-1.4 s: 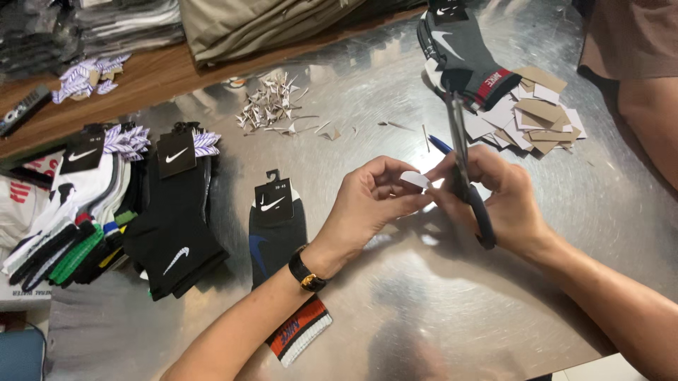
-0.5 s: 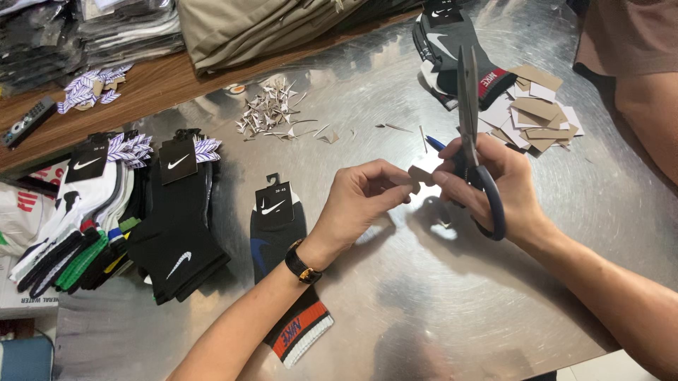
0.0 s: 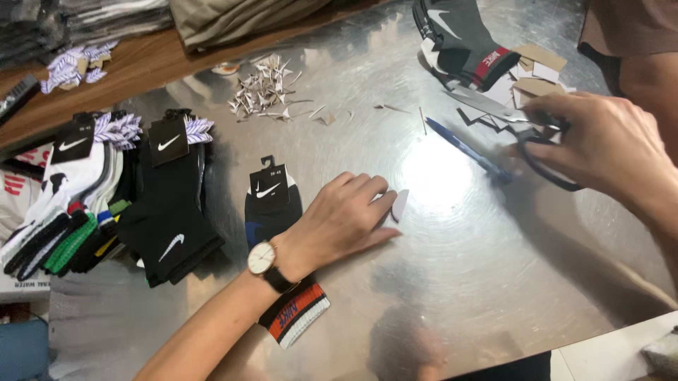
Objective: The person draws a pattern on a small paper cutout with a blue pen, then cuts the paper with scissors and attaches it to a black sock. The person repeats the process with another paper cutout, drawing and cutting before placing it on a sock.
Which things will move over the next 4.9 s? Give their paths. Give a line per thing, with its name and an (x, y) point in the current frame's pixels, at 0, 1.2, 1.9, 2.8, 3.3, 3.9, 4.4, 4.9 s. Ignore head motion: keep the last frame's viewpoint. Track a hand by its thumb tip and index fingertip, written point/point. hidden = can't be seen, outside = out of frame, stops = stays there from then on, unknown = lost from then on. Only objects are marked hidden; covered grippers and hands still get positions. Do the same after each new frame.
blue pen: (466, 149) (449, 148) (465, 173) (456, 182) (456, 186) (459, 186) (458, 184) (461, 180)
left hand: (394, 227)/(391, 195) (385, 276)/(386, 224) (381, 267)/(378, 219) (385, 261)/(381, 218) stops
right hand: (521, 154)/(533, 120) (461, 119)/(459, 127) (431, 181)/(428, 177) (413, 198)/(422, 192) (411, 203)/(421, 195) (413, 196)/(421, 188) (413, 191)/(421, 185) (413, 190)/(421, 186)

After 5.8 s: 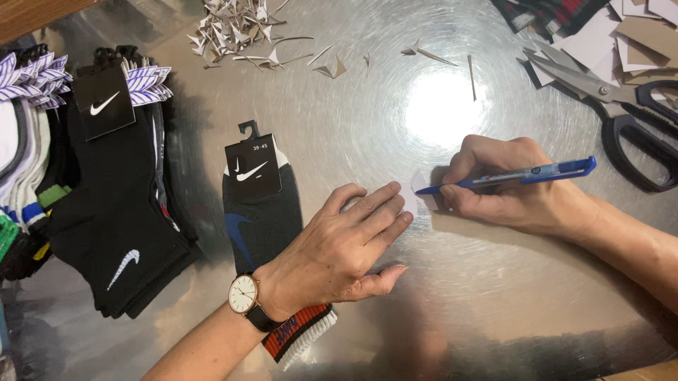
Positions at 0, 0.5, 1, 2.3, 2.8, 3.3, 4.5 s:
small white paper cutout: (417, 195) (419, 195) (422, 195) (425, 207) (424, 207) (424, 208) (418, 207)
blue pen: (506, 177) (511, 172) (515, 165) (511, 170) (503, 170) (493, 175) (515, 191)
left hand: (401, 271)/(404, 220) (403, 269)/(406, 220) (407, 269)/(410, 218) (406, 280)/(405, 228) (401, 281)/(404, 230) (398, 285)/(404, 230) (396, 291)/(406, 227)
right hand: (449, 198)/(461, 191) (457, 199)/(467, 195) (463, 200)/(471, 196) (452, 194)/(462, 188) (446, 192)/(459, 185) (448, 194)/(455, 186) (454, 204)/(466, 197)

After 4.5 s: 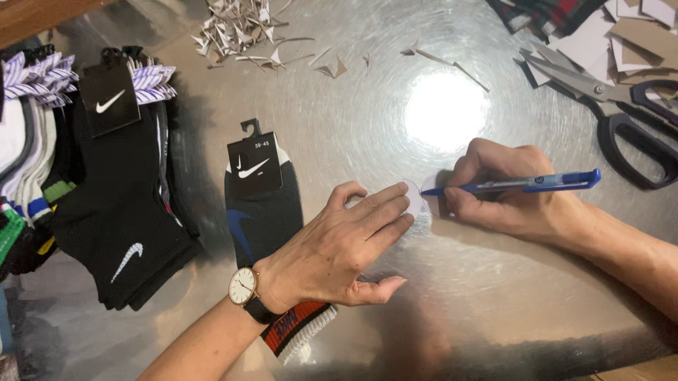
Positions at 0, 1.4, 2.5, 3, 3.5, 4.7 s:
blue pen: (512, 184) (540, 167) (516, 184) stops
left hand: (396, 282)/(405, 220) (370, 267)/(401, 210) (378, 285)/(409, 224) stops
right hand: (452, 198)/(464, 191) (469, 186)/(476, 184) (453, 206)/(466, 198) (452, 213)/(463, 202) (452, 196)/(467, 188) (454, 208)/(466, 201)

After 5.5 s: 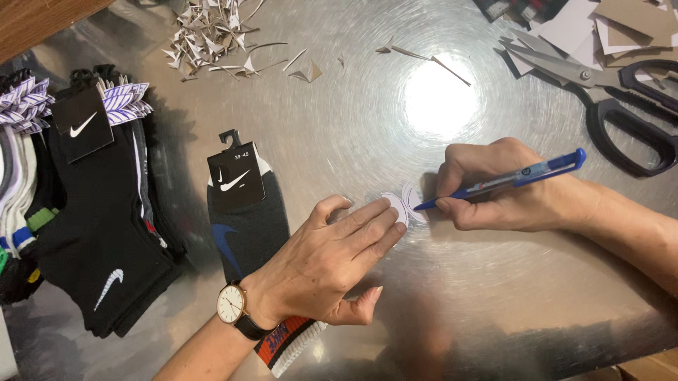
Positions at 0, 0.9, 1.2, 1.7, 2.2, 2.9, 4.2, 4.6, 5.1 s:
blue pen: (501, 182) (509, 173) (506, 174) (506, 174) (520, 173) (483, 183) (495, 197) (498, 194) (490, 199)
right hand: (443, 212)/(456, 202) (459, 205)/(468, 201) (456, 206)/(464, 202) (445, 202)/(457, 195) (446, 192)/(460, 189) (425, 202)/(436, 191) (430, 217)/(447, 208) (436, 212)/(448, 204) (427, 216)/(440, 205)

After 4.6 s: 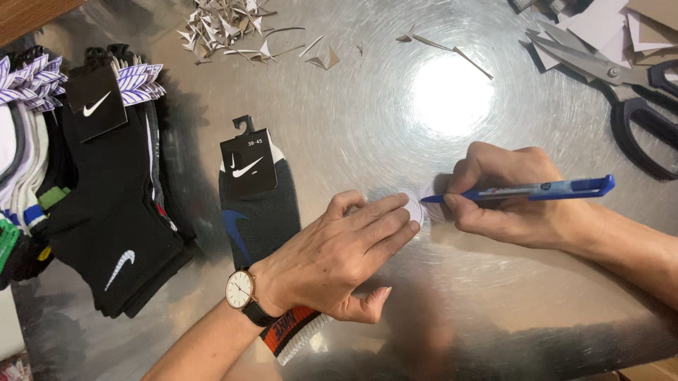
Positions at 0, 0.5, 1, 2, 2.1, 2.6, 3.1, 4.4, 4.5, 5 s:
blue pen: (518, 192) (510, 196) (526, 187) (531, 184) (518, 191) (502, 200) (505, 204) (531, 175) stops
left hand: (381, 289)/(412, 228) (382, 287)/(412, 227) (381, 287)/(411, 227) (379, 284)/(414, 228) (379, 285)/(417, 229) (378, 287)/(418, 231) (382, 282)/(415, 227) (395, 283)/(413, 224) stops
right hand: (452, 207)/(465, 200) (443, 211)/(457, 201) (453, 208)/(467, 202) (458, 207)/(472, 205) (453, 207)/(466, 198) (437, 217)/(449, 206) (437, 216)/(453, 203) (464, 194)/(478, 190) (464, 194)/(478, 190) (470, 205)/(487, 202)

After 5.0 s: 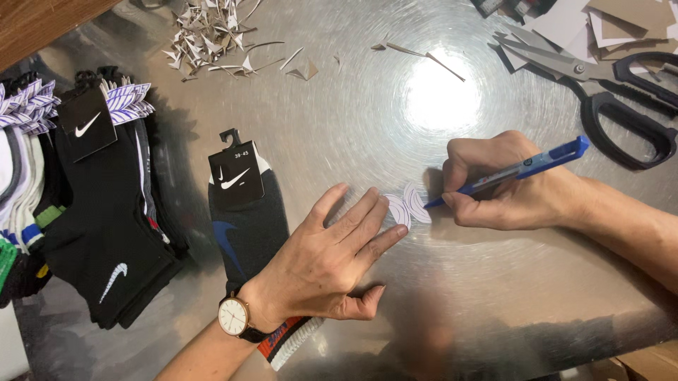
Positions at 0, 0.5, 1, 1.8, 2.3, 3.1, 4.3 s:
blue pen: (507, 175) (508, 162) (504, 181) (503, 186) (506, 181) (508, 182) (504, 193)
right hand: (451, 205)/(467, 200) (446, 193)/(454, 188) (440, 210)/(450, 204) (444, 215)/(454, 207) (440, 207)/(450, 199) (440, 204)/(455, 198) (444, 225)/(454, 218)

